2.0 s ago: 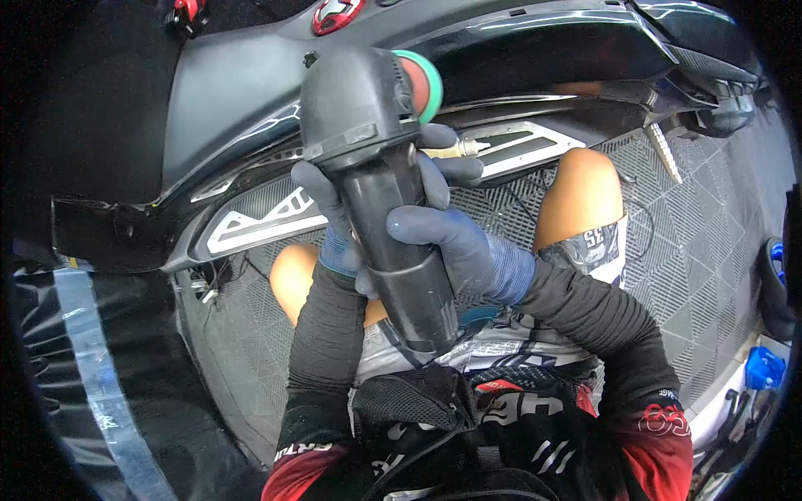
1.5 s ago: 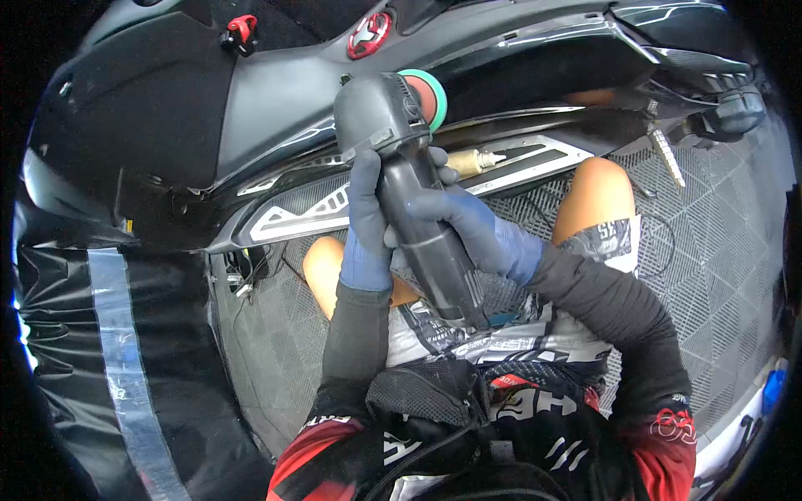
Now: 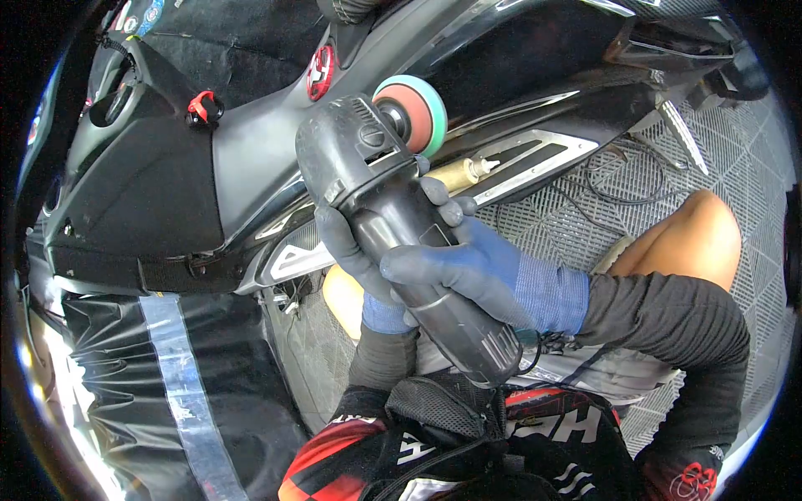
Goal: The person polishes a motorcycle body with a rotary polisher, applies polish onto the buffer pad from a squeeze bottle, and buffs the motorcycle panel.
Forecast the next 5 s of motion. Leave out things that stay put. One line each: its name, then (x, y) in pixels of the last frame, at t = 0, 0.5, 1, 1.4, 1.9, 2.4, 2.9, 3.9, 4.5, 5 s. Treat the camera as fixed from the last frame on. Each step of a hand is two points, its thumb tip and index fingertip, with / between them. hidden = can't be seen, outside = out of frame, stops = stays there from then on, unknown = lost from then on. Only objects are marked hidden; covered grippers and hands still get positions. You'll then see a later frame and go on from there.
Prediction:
black rotary polisher with green pad: (392, 219) (403, 214) (420, 206) (432, 202) (452, 198) (492, 185) (528, 170) (572, 153) (578, 154) (564, 157)
left hand: (304, 218)/(410, 154) (313, 214)/(425, 142) (315, 204)/(436, 128) (316, 203)/(463, 132) (330, 194)/(488, 124) (352, 172)/(542, 112) (353, 142)/(558, 84) (394, 90)/(586, 67) (397, 100)/(587, 68) (390, 101)/(583, 71)
right hand: (397, 260)/(382, 228) (410, 263)/(407, 203) (433, 272)/(414, 187) (448, 273)/(418, 193) (474, 271)/(443, 182) (514, 273)/(458, 180) (557, 268)/(490, 166) (640, 262)/(517, 170) (623, 263)/(527, 155) (603, 269)/(512, 164)

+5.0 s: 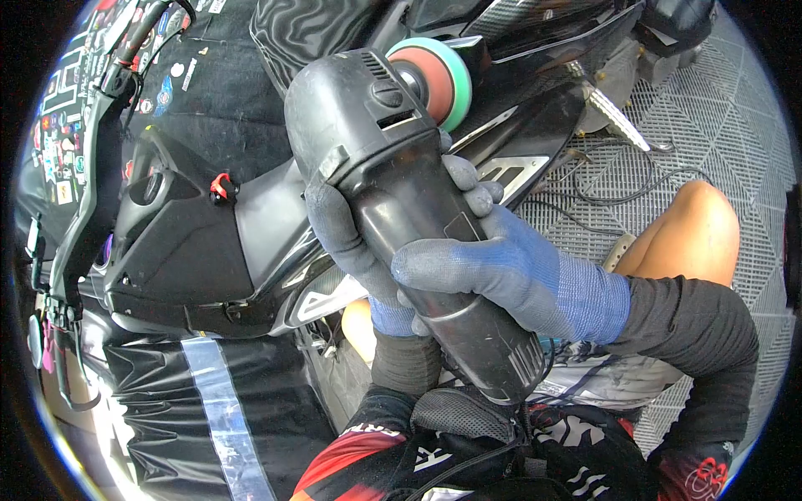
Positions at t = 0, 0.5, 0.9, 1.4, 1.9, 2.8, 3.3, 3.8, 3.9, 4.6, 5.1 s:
black rotary polisher with green pad: (405, 203) (393, 214) (379, 222) (372, 228) (358, 235) (353, 245) (349, 250) (338, 259) (338, 261) (330, 272) (331, 278)
left hand: (287, 206)/(419, 128) (289, 219)/(410, 144) (284, 230)/(397, 159) (286, 232)/(386, 168) (285, 237)/(374, 175) (287, 248)/(359, 195) (289, 253)/(359, 203) (283, 262)/(341, 213) (284, 266)/(333, 216) (282, 276)/(328, 231) (289, 286)/(331, 241)
right hand: (401, 277)/(401, 212) (388, 281)/(387, 214) (363, 267)/(371, 230) (360, 283)/(374, 249) (340, 278)/(353, 261) (337, 291)/(359, 262) (341, 286)/(358, 264) (334, 291)/(353, 275) (334, 292)/(353, 275) (329, 298)/(353, 279) (327, 303)/(350, 290)

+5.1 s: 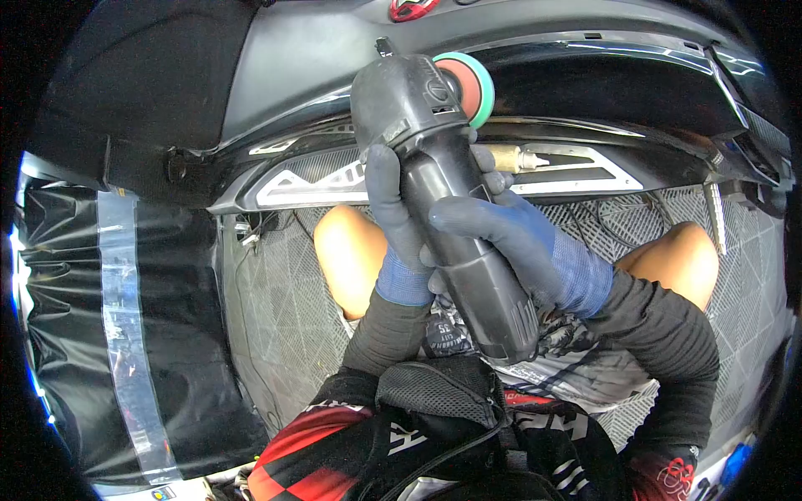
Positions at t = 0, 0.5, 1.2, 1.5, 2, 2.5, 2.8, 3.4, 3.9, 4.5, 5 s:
black rotary polisher with green pad: (440, 178) (493, 182) (675, 193) (702, 210) (701, 214) (695, 214) (685, 212) (664, 212) (674, 211) (687, 216) (663, 218)
left hand: (352, 156)/(462, 127) (389, 153)/(513, 128) (608, 131)/(673, 150) (727, 214)/(710, 191) (705, 211)/(703, 185) (712, 232)/(696, 195) (707, 232)/(683, 183) (649, 204)/(648, 164) (675, 217)/(670, 174) (677, 237)/(700, 192) (636, 197)/(651, 164)
right hand: (442, 218)/(432, 203) (506, 232)/(475, 220) (705, 277)/(652, 188) (704, 286)/(670, 184) (708, 293)/(680, 179) (699, 294)/(670, 179) (689, 292)/(664, 182) (678, 291)/(657, 190) (679, 292)/(656, 186) (678, 291)/(665, 185) (686, 307)/(648, 233)

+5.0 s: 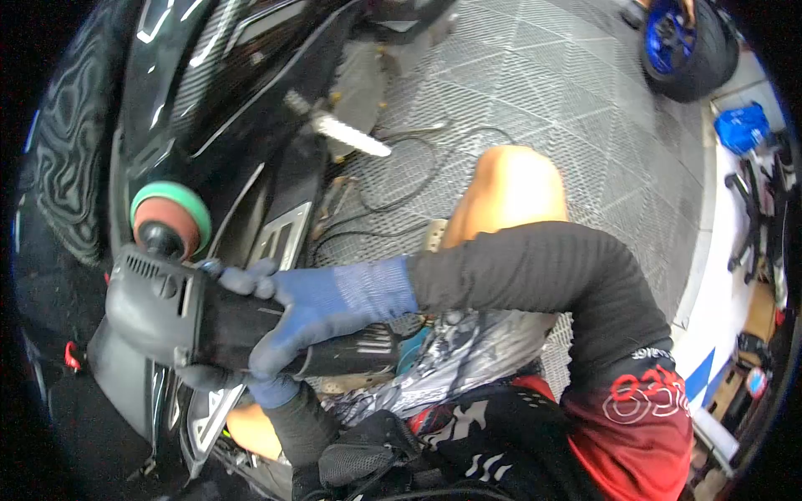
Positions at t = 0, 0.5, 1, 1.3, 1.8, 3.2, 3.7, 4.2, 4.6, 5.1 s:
black rotary polisher with green pad: (219, 321) (224, 337) (224, 296) (233, 311) (234, 346) (227, 309) (231, 317) (231, 332) (229, 338) (237, 355)
left hand: (173, 375)/(209, 263) (187, 390)/(205, 277) (230, 354)/(227, 257) (220, 355)/(231, 265) (209, 394)/(232, 293) (181, 390)/(200, 241) (195, 383)/(213, 250) (213, 399)/(216, 276) (211, 406)/(215, 296) (224, 396)/(224, 311)
right hand: (270, 380)/(240, 328) (269, 383)/(237, 336) (288, 367)/(238, 276) (278, 367)/(248, 277) (265, 384)/(233, 316) (283, 359)/(222, 288) (287, 369)/(233, 313) (273, 376)/(228, 320) (271, 383)/(230, 323) (256, 380)/(255, 347)

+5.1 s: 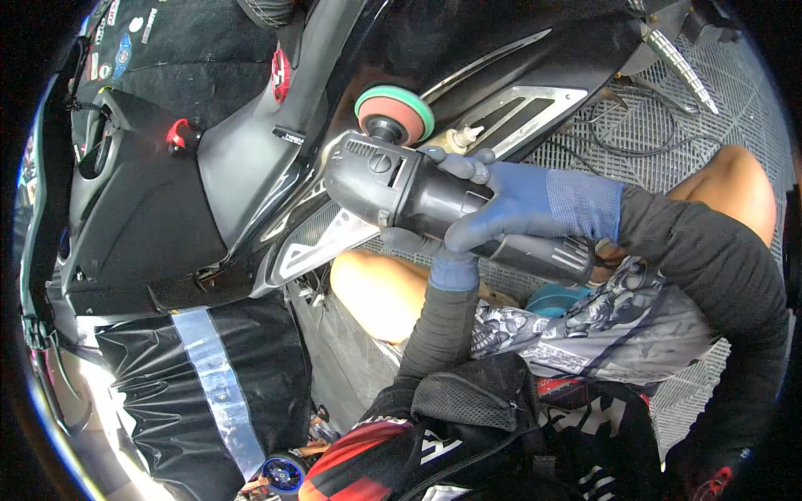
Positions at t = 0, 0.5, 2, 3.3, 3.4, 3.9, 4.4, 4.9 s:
black rotary polisher with green pad: (435, 203) (484, 186) (510, 126) (441, 197) (461, 188) (578, 93) (444, 196) (403, 214)
left hand: (383, 242)/(447, 144) (399, 248)/(483, 125) (388, 189)/(541, 55) (383, 245)/(445, 135) (408, 236)/(454, 127) (549, 88)/(485, 80) (445, 206)/(417, 177) (357, 239)/(405, 181)
right hand: (457, 246)/(454, 205) (527, 264)/(501, 176) (566, 267)/(505, 126) (467, 247)/(453, 189) (498, 261)/(470, 193) (601, 242)/(590, 155) (464, 250)/(465, 213) (408, 249)/(415, 211)

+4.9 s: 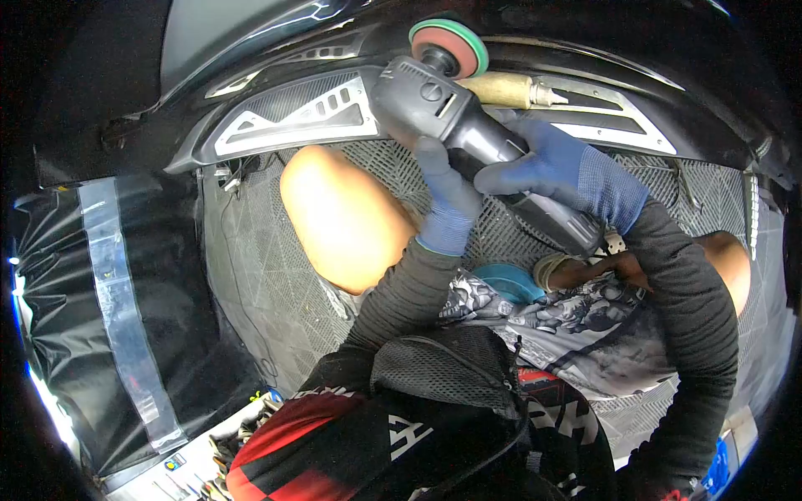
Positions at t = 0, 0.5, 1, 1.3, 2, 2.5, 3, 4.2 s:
black rotary polisher with green pad: (476, 140) (485, 143) (514, 152) (530, 160) (461, 139) (484, 143) (483, 146) (475, 145)
left hand: (419, 142)/(476, 102) (423, 151)/(495, 107) (465, 169)/(523, 120) (521, 192)/(505, 128) (384, 145)/(471, 108) (417, 150)/(493, 113) (433, 155)/(476, 114) (450, 152)/(452, 110)
right hand: (484, 189)/(475, 141) (495, 199)/(491, 135) (523, 220)/(518, 168) (542, 232)/(531, 163) (468, 194)/(472, 142) (489, 204)/(488, 154) (488, 201)/(484, 155) (476, 204)/(476, 158)

